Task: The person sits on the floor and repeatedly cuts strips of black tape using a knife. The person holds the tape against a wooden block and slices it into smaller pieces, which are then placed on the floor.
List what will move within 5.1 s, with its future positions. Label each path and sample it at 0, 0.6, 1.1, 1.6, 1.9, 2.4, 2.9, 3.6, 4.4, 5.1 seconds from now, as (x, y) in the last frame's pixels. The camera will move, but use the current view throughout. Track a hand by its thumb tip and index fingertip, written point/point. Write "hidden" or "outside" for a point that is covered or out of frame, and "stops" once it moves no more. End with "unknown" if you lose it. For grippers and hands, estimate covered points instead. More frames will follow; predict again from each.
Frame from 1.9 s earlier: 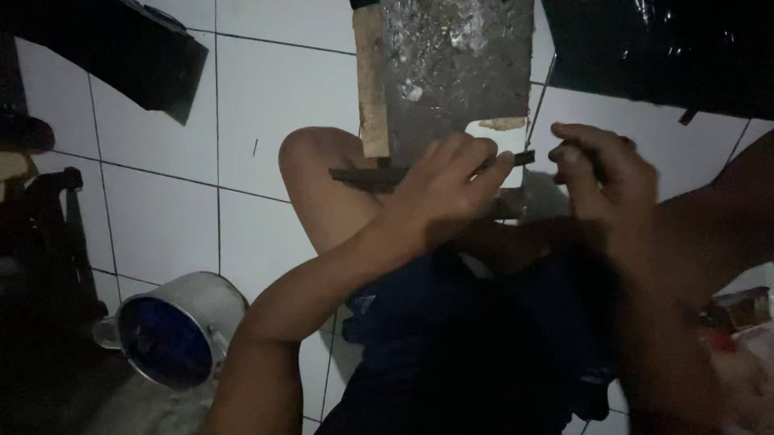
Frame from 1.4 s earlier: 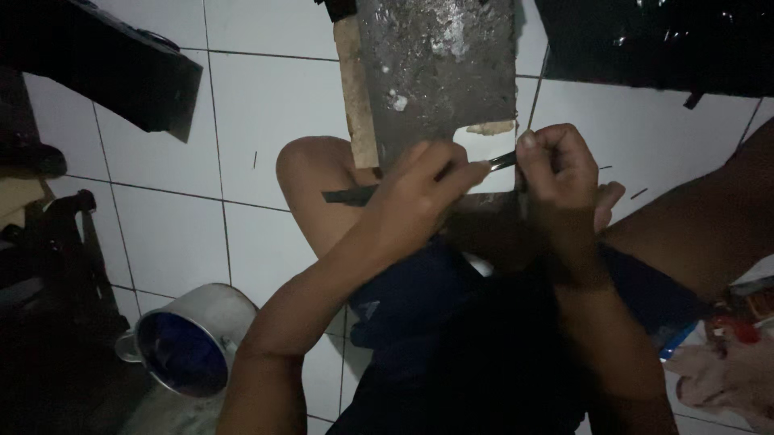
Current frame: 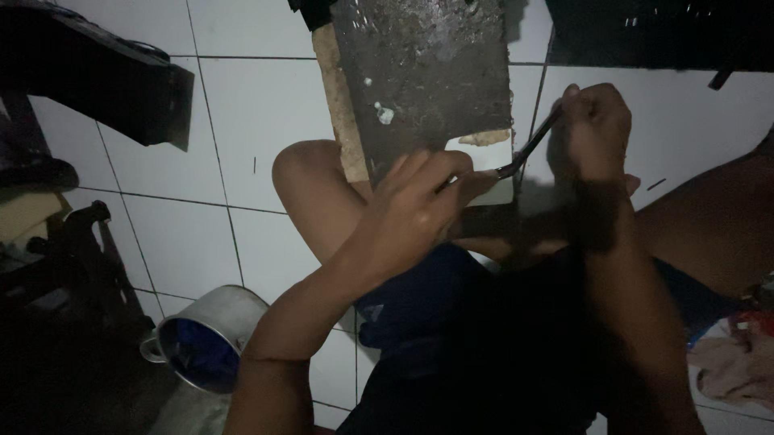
black tape strip: (518, 162) (539, 137) (653, 121) (539, 169) (559, 188) hidden hidden hidden hidden hidden
black tape strip: hidden hidden hidden hidden hidden hidden hidden hidden (450, 194) (369, 204)
left hand: (467, 197)/(491, 174) (482, 186)/(512, 167) (353, 225)/(315, 215) (172, 122)/(118, 98) (147, 125)/(96, 100) (163, 151)/(93, 120) outside outside (421, 226)/(433, 193) (464, 205)/(469, 190)
right hand: (573, 91)/(569, 107) (586, 92)/(579, 106) outside (717, 114)/(713, 117) outside/(758, 162) outside (673, 56)/(699, 30) (581, 156)/(587, 144) (498, 194)/(493, 173) (497, 206)/(488, 187)

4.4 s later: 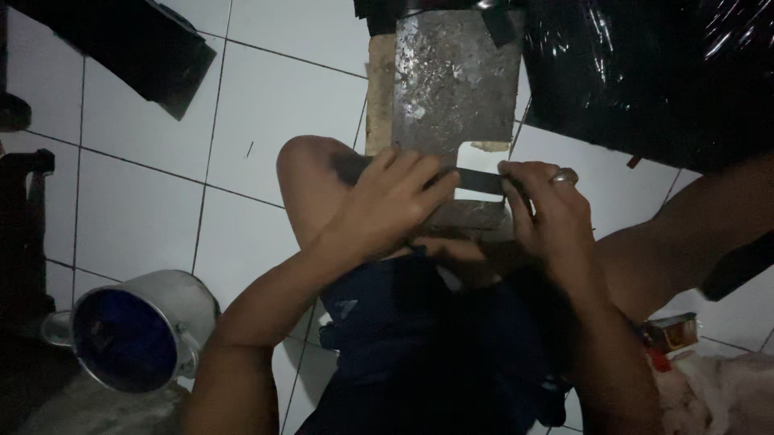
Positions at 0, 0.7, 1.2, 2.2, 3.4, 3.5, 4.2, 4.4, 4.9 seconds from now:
black tape strip: (466, 179) (387, 179) (385, 177) (506, 179) (526, 167) (543, 157) (546, 190) (515, 190) (435, 168)
left hand: (434, 205)/(454, 173) (476, 191)/(482, 179) (465, 202)/(485, 188) (479, 195)/(502, 179) (487, 195)/(513, 180) (483, 199)/(510, 182) (537, 204)/(546, 173) (482, 202)/(507, 169) (463, 190)/(470, 152)
right hand: (505, 186)/(505, 165) (506, 195)/(503, 175) (529, 220)/(515, 185) (542, 148)/(539, 164) (564, 146)/(558, 156) (577, 142)/(572, 151) (455, 305)/(468, 287) (446, 299)/(456, 275) (507, 182)/(507, 164)

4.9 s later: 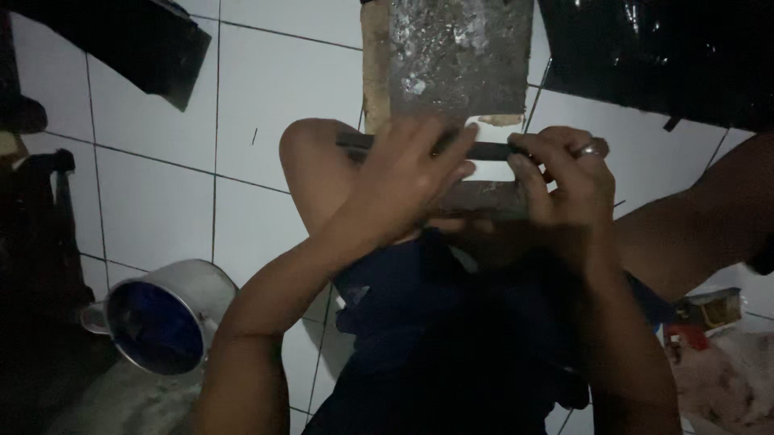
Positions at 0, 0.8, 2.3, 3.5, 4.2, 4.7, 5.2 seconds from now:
black tape strip: (438, 147) (386, 152) (507, 158) (515, 148) (524, 139) (603, 129) hidden
left hand: (468, 170)/(475, 129) (476, 175)/(489, 161) (479, 180)/(502, 156) (483, 186)/(506, 152) (487, 173)/(518, 152) (487, 173)/(516, 147) (484, 118)/(499, 95)
right hand: (517, 160)/(517, 140) (514, 176)/(511, 162) (545, 120)/(544, 138) (553, 102)/(553, 113) (546, 108)/(544, 118) (735, 112)/(723, 115) (770, 5)/outside

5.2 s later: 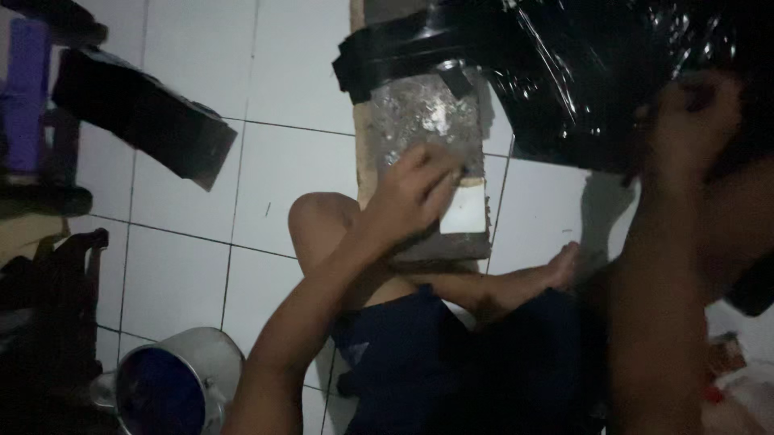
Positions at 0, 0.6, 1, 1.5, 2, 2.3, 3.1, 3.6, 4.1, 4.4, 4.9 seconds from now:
black tape strip: hidden hidden (440, 181) (373, 223) (377, 228) (376, 226) (479, 218) (484, 215) (497, 209) (501, 205) (530, 194)
left hand: (454, 179)/(463, 161) (420, 63)/(433, 42) (412, 206)/(434, 181) (456, 226)/(460, 199) (454, 235)/(459, 220) (442, 237)/(456, 226) (452, 230)/(469, 217) (455, 229)/(471, 217) (459, 232)/(474, 219) stops
right hand: (676, 85)/(686, 76) (626, 160)/(629, 157) (534, 184)/(536, 172) (476, 213)/(476, 201) (491, 223)/(483, 213) (493, 236)/(480, 223) (505, 194)/(503, 205) (524, 180)/(522, 194) (532, 172)/(530, 184) (540, 169)/(538, 180) (579, 178)/(564, 186)

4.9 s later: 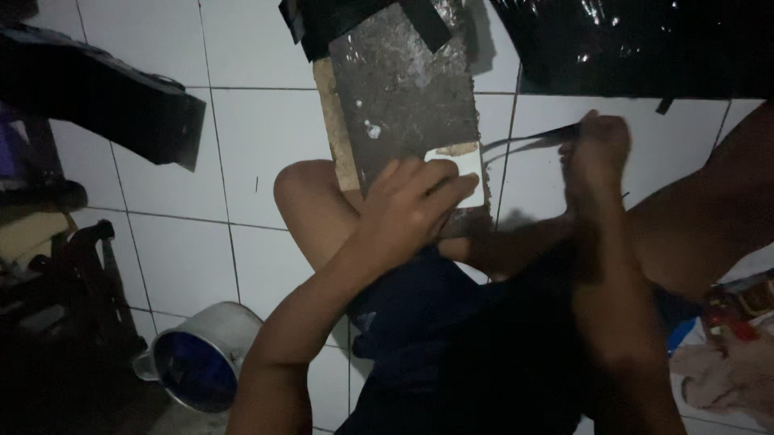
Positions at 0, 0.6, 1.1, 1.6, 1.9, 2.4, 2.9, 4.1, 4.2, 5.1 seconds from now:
black tape strip: (538, 138) (497, 158) (437, 181) (371, 188) (369, 188) (373, 193) (472, 174) (490, 173) (492, 171) (500, 145)
left hand: (455, 194)/(473, 177) (494, 180)/(505, 142) (443, 196)/(434, 143) (456, 195)/(463, 172) (449, 196)/(462, 183) (454, 221)/(469, 179) (441, 200)/(462, 178) (444, 196)/(467, 179) (443, 196)/(467, 178) (468, 194)/(479, 174)
right hand: (595, 112)/(577, 124) (468, 285)/(466, 268) (483, 179)/(482, 158) (489, 187)/(483, 166) (493, 190)/(480, 178) (516, 178)/(507, 154) (501, 148)/(500, 162) (526, 110)/(527, 124) (524, 108)/(526, 122) (525, 100)/(529, 104)

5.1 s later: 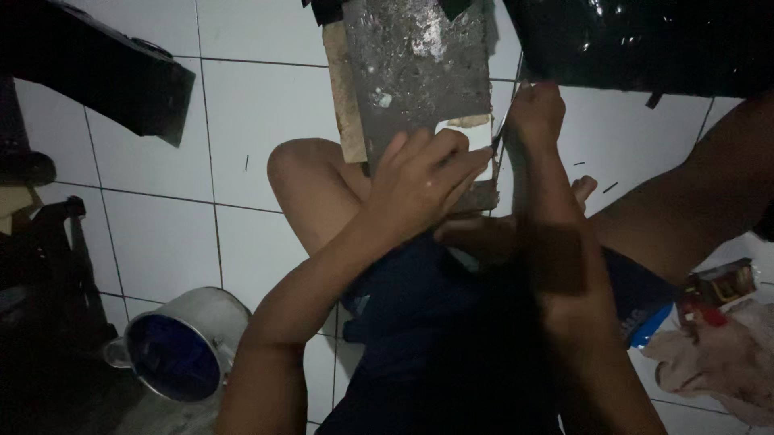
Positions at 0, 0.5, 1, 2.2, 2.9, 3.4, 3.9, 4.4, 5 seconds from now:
black tape strip: (502, 130) (555, 116) hidden hidden hidden hidden hidden hidden hidden
black tape strip: hidden hidden hidden (435, 165) (368, 181) (481, 169) (475, 172) (486, 169) (500, 163)
left hand: (476, 172)/(489, 152) (477, 179)/(497, 149) (456, 110)/(467, 82) (425, 193)/(429, 170) (451, 180)/(459, 171) (453, 190)/(468, 172) (437, 186)/(462, 172) (448, 184)/(467, 171) (457, 182)/(480, 170)
right hand: (524, 89)/(527, 94) (647, 75)/(651, 73) (762, 22)/outside (492, 167)/(488, 145) (491, 181)/(482, 164) (513, 158)/(509, 160) (510, 140)/(504, 154) (529, 120)/(527, 138) (542, 124)/(535, 133)

